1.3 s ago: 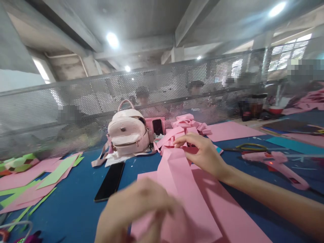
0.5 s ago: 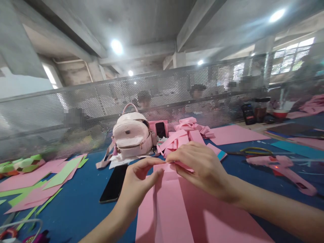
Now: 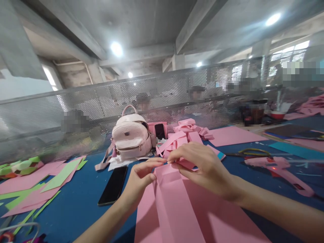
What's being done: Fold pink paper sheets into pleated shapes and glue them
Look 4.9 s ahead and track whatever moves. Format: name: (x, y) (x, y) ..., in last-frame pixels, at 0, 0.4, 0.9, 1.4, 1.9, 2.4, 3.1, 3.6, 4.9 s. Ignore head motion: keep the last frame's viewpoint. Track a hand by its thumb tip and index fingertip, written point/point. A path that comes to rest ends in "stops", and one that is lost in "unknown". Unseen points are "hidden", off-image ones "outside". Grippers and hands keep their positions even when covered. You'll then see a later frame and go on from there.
creased pink paper sheet: (176, 206) (177, 211) (177, 212) (168, 211) (167, 211) (167, 211) (165, 211) stops
left hand: (158, 174)/(163, 165) (155, 183)/(159, 174) (163, 171)/(166, 168) (161, 169)/(163, 168) (161, 168)/(162, 170) (160, 167)/(162, 169) (161, 167)/(161, 170) (161, 168)/(160, 171) (160, 165)/(162, 169)
right hand: (174, 160)/(171, 162) (172, 165)/(166, 169) (171, 165)/(165, 168) (172, 161)/(166, 164) (172, 162)/(167, 166) (171, 164)/(167, 166) (171, 166)/(164, 168) (171, 167)/(165, 170) (168, 164)/(166, 167)

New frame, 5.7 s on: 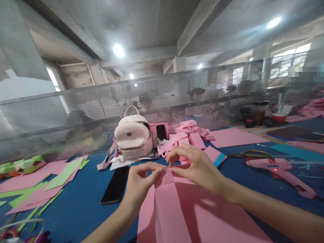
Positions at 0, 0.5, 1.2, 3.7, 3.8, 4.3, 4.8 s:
creased pink paper sheet: (170, 208) (169, 208) (169, 206) (180, 193) (179, 191) (178, 162) (188, 174)
right hand: (175, 166)/(170, 164) (175, 166)/(170, 164) (172, 166)/(167, 160) (190, 171)/(192, 173) (191, 171)/(193, 174) (193, 156)/(191, 163) (199, 160)/(198, 170)

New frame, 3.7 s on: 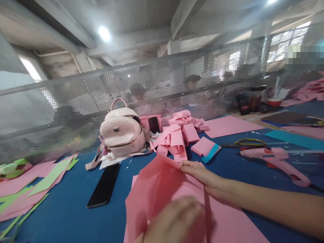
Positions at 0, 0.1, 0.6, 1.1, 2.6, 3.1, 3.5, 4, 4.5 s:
creased pink paper sheet: (167, 196) (165, 196) (164, 163) (174, 178) (169, 180) (171, 188) (176, 203) (171, 196) (176, 179)
right hand: (179, 170)/(181, 172) (180, 170)/(183, 173) (180, 156)/(178, 162) (186, 161)/(186, 172) (199, 178)/(204, 186) (194, 172)/(188, 177) (167, 144)/(159, 135) (157, 151)/(154, 151) (186, 139)/(183, 139)

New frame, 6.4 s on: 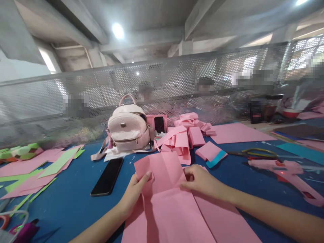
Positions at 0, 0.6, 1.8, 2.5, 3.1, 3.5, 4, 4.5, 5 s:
creased pink paper sheet: (170, 202) (170, 204) (168, 204) (185, 204) (210, 221) (205, 212) (178, 196) (176, 204) (173, 218)
left hand: (152, 170)/(154, 174) (152, 172)/(155, 176) (150, 171)/(153, 174) (152, 179)/(155, 163) (171, 222)/(188, 210) (167, 217)/(182, 201) (148, 163)/(146, 152) (150, 164)/(138, 174) (148, 165)/(136, 176)
right hand: (182, 185)/(189, 187) (180, 188)/(181, 189) (178, 183)/(185, 187) (182, 177)/(194, 176) (187, 198)/(196, 187) (187, 192)/(197, 186) (175, 170)/(184, 173) (172, 181)/(179, 183) (168, 185)/(176, 187)

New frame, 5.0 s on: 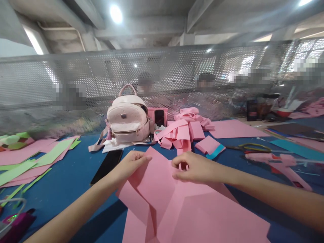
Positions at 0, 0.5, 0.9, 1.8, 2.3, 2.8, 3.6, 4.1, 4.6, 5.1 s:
creased pink paper sheet: (182, 206) (180, 207) (175, 200) (174, 204) (173, 181) (177, 189) (178, 182) (179, 186) stops
left hand: (156, 155)/(142, 166) (153, 156)/(141, 167) (149, 154)/(144, 165) (150, 154)/(140, 166) (132, 137)/(143, 145) (155, 163)/(159, 163) (164, 170)/(168, 166) (168, 171)/(170, 164) (168, 174)/(172, 167) (168, 174)/(172, 167)
right hand: (175, 175)/(183, 176) (176, 185)/(183, 178) (177, 182)/(181, 182) (174, 179)/(181, 177) (173, 158)/(178, 162) (175, 164)/(183, 171) (190, 176)/(187, 178) (195, 180)/(187, 176) (198, 181)/(190, 182) (195, 187)/(188, 190)

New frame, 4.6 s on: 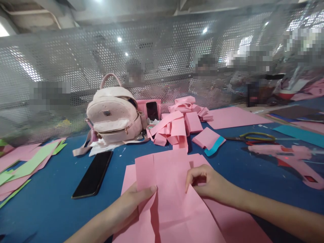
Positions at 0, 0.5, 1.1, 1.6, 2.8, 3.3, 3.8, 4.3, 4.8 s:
creased pink paper sheet: (172, 202) (172, 204) (172, 202) (173, 200) (173, 201) (170, 192) (173, 199) (175, 199) (172, 196)
left hand: (157, 187)/(163, 174) (158, 186)/(163, 173) (156, 185)/(162, 173) (157, 186)/(164, 176) (158, 185)/(165, 177) (151, 174)/(154, 167) (153, 178)/(157, 177) (154, 179)/(157, 176) (154, 176)/(157, 174)
right hand: (196, 191)/(186, 193) (192, 200)/(183, 205) (190, 206)/(184, 207) (189, 196)/(183, 200) (187, 186)/(180, 179) (190, 179)/(176, 176) (190, 195)/(175, 202) (193, 188)/(182, 198) (191, 179)/(187, 178)

